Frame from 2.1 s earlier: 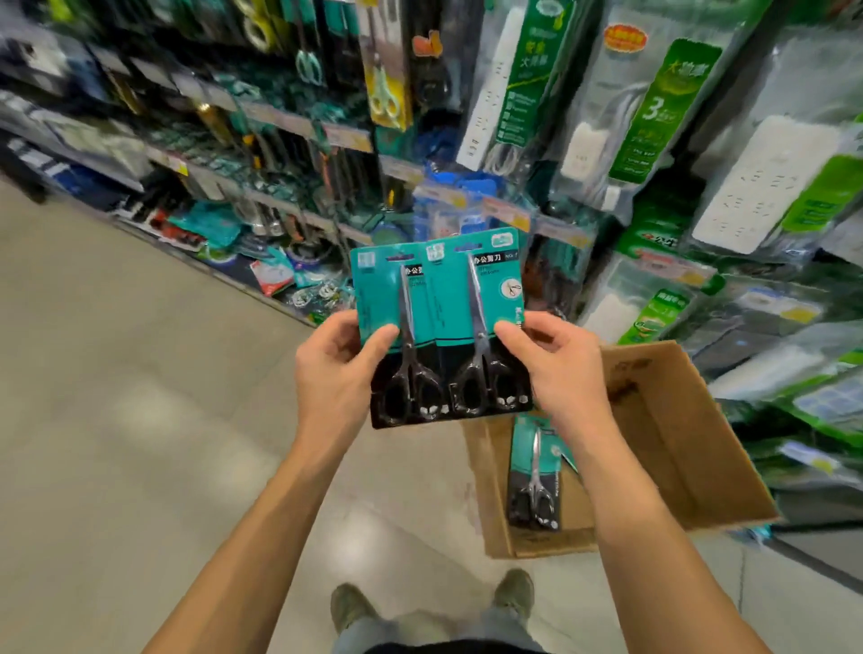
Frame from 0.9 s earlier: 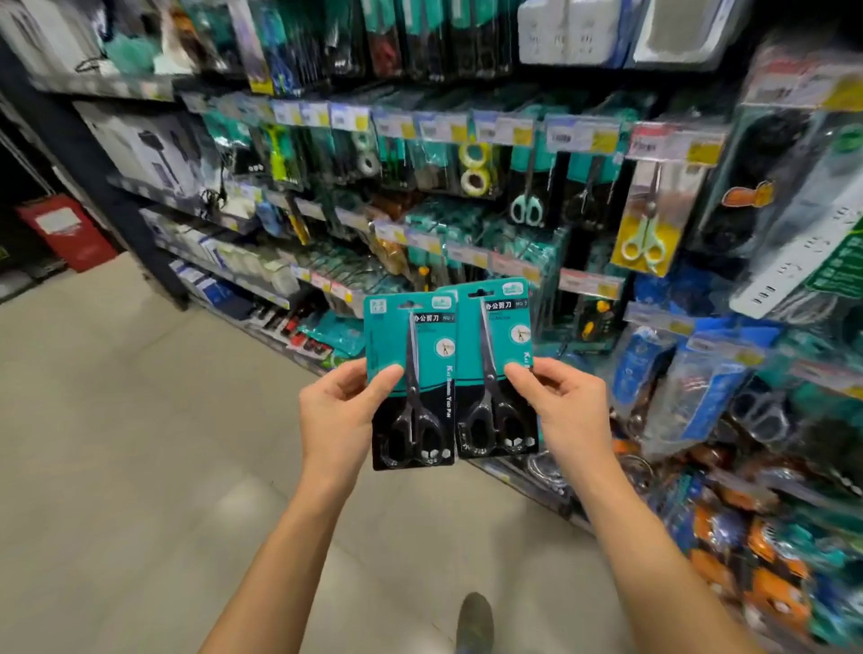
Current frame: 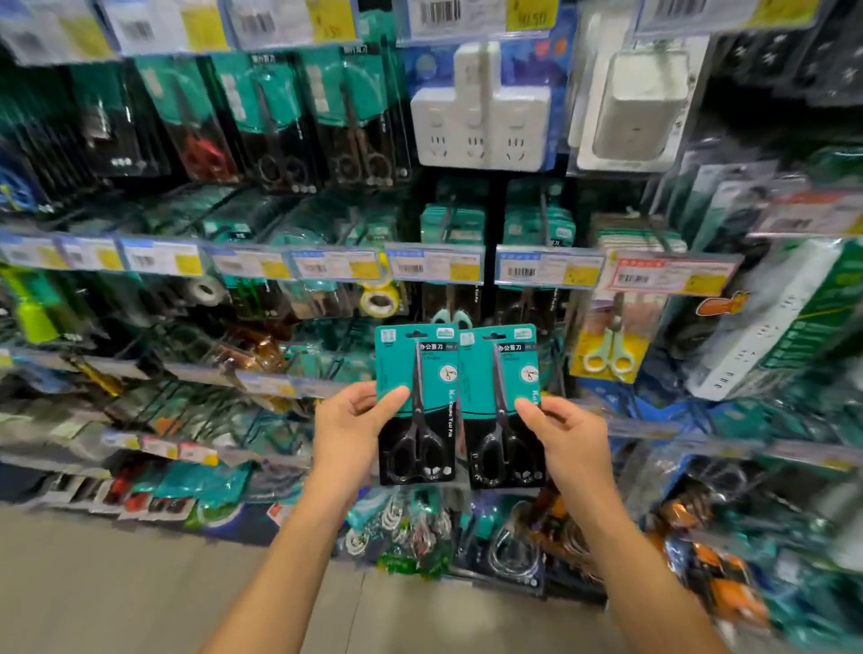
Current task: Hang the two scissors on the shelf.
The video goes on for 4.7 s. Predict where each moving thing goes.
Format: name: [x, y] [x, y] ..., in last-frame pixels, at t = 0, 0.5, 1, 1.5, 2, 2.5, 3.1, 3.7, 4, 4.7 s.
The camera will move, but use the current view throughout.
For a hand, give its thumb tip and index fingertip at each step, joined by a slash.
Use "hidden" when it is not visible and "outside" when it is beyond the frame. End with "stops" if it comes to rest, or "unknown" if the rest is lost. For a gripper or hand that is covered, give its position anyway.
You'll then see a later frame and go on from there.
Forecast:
black-handled scissors in teal pack: [417, 405] [425, 364] [424, 349] [431, 340] [425, 339] [434, 336] [446, 333] [436, 361] [426, 374] [428, 324]
black-handled scissors in teal pack: [502, 407] [514, 373] [520, 339] [528, 329] [529, 330] [527, 304] [525, 288] stops
left hand: [402, 389]/[402, 384] [422, 351]/[422, 348] [425, 338]/[422, 332] [426, 330]/[427, 323] [419, 325]/[419, 319] [428, 322]/[426, 316] [439, 319]/[438, 312] [433, 353]/[436, 343] [421, 392]/[422, 378] [421, 329]/[426, 314]
right hand: [518, 401]/[515, 401] [537, 374]/[539, 376] [543, 345]/[542, 345] [555, 329]/[547, 328] [552, 328]/[546, 327] [547, 294]/[551, 300] [544, 289]/[540, 312] [451, 397]/[451, 387] [446, 401]/[442, 399] [451, 344]/[445, 343]

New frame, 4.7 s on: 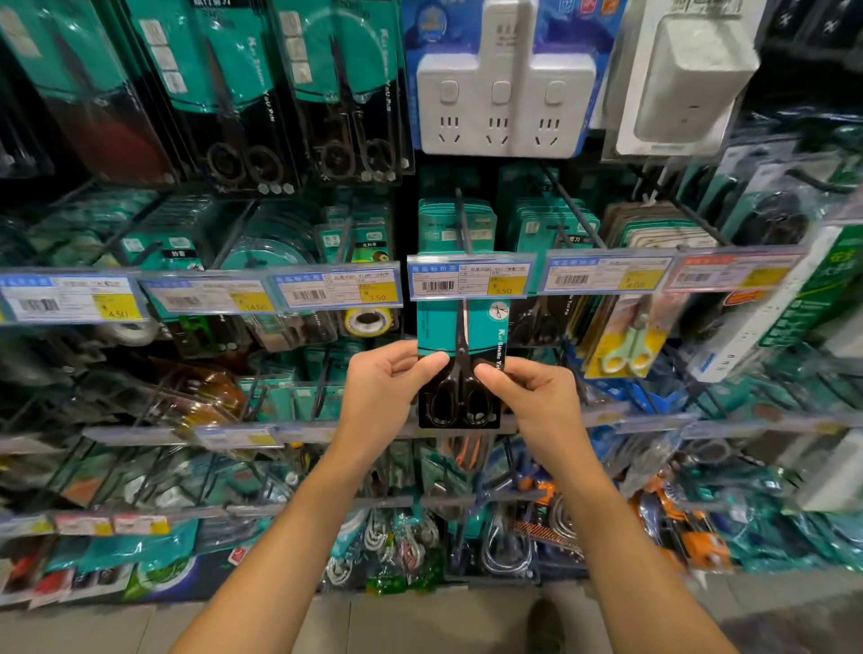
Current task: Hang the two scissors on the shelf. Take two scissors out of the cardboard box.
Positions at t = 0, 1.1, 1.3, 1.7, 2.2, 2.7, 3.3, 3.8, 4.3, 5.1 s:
black-handled scissors in teal pack: [461, 351] [458, 314] [459, 309] [457, 297] stops
left hand: [444, 353]/[451, 336] [444, 319]/[432, 320] [443, 314]/[432, 313] [434, 307]/[417, 305] [433, 327]/[424, 325] [505, 407]/[497, 369] outside outside outside outside
right hand: [480, 367]/[471, 366] [474, 328]/[467, 322] [471, 323]/[467, 322] [466, 311]/[474, 329] [474, 316]/[484, 324] [532, 417]/[558, 393] outside outside outside outside

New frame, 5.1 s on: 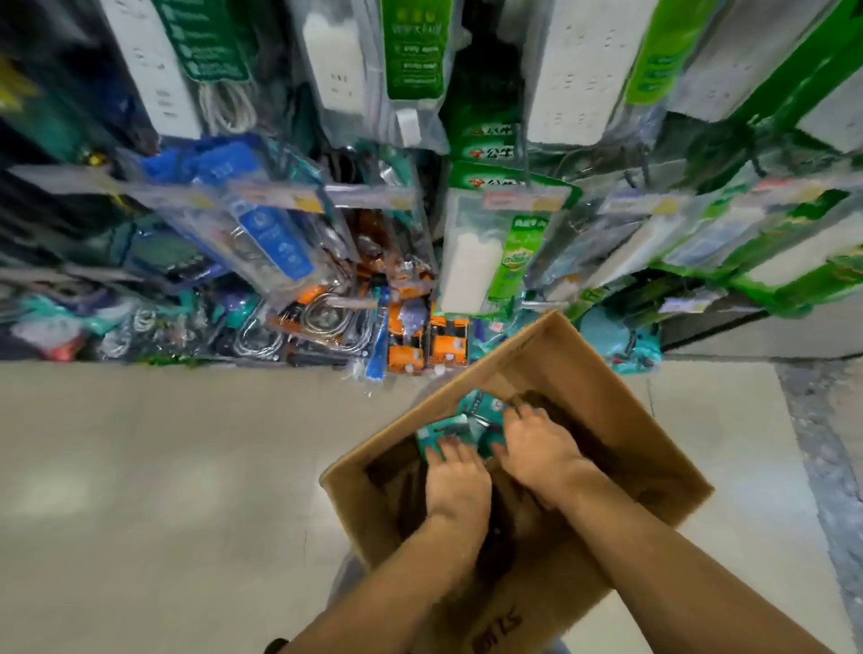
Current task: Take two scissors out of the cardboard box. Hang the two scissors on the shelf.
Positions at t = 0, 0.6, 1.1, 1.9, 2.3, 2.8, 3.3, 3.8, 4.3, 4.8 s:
black-handled scissors in teal pack: [452, 456] [464, 478] [464, 483] [480, 482] [491, 466] outside outside outside outside outside
mint-handled scissors in teal pack: [496, 425] [502, 428] [512, 439] [518, 460] [532, 437] [367, 539] outside outside outside outside
left hand: [466, 462]/[461, 425] [457, 490]/[433, 447] [469, 491]/[427, 461] [465, 478]/[463, 480] [471, 458]/[472, 464] outside outside unknown
right hand: [492, 438]/[506, 405] [506, 449]/[507, 396] [516, 444]/[524, 397] [524, 449]/[540, 449] [539, 437]/[562, 446] [399, 540]/[406, 546] outside outside outside outside

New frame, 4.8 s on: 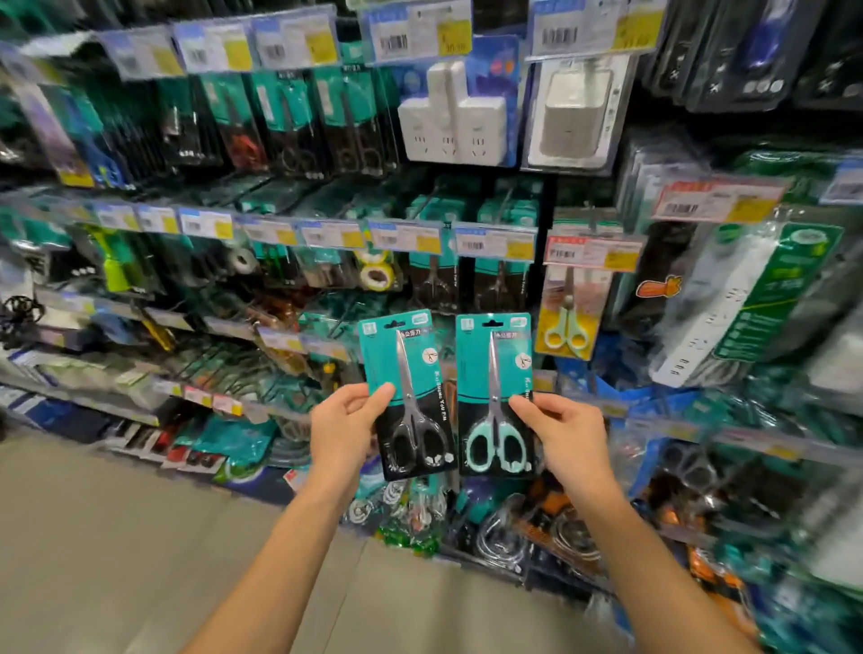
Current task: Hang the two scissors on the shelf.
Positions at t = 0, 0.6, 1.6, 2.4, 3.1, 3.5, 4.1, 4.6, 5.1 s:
black-handled scissors in teal pack: [407, 395] [403, 334] [407, 312] [409, 314] [423, 306] [417, 303] [416, 319] [410, 308] [415, 290]
mint-handled scissors in teal pack: [495, 395] [472, 333] [480, 295] [481, 300] [498, 284] [494, 273] stops
left hand: [389, 387]/[385, 392] [391, 323]/[388, 324] [395, 300]/[397, 298] [395, 301]/[398, 299] [413, 292]/[410, 288] [407, 290]/[405, 284] [405, 312]/[405, 310] [393, 319]/[392, 317] [399, 303]/[402, 298]
right hand: [513, 398]/[508, 396] [499, 341]/[492, 347] [500, 302]/[492, 303] [506, 310]/[498, 306] [514, 282]/[530, 285] [513, 276]/[518, 287] [418, 340]/[414, 340] [419, 328]/[415, 324] [426, 308]/[418, 307]

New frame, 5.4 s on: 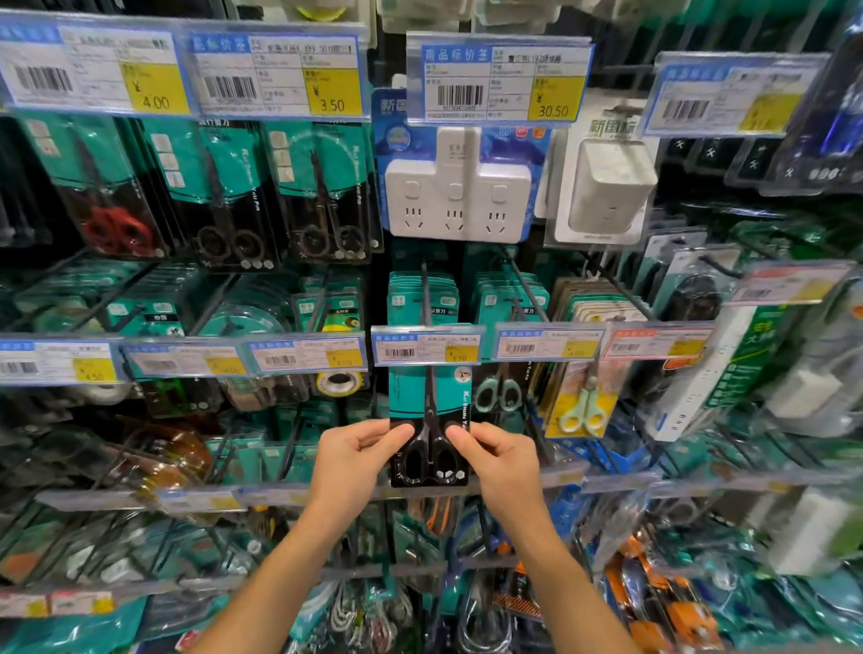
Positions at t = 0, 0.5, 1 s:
black-handled scissors in teal pack: [430, 409] [425, 408] [424, 379]
left hand: [410, 428]/[416, 423] [407, 426]/[416, 418] [406, 397]/[401, 390]
right hand: [452, 425]/[447, 443] [449, 423]/[453, 452] [442, 399]/[433, 404]

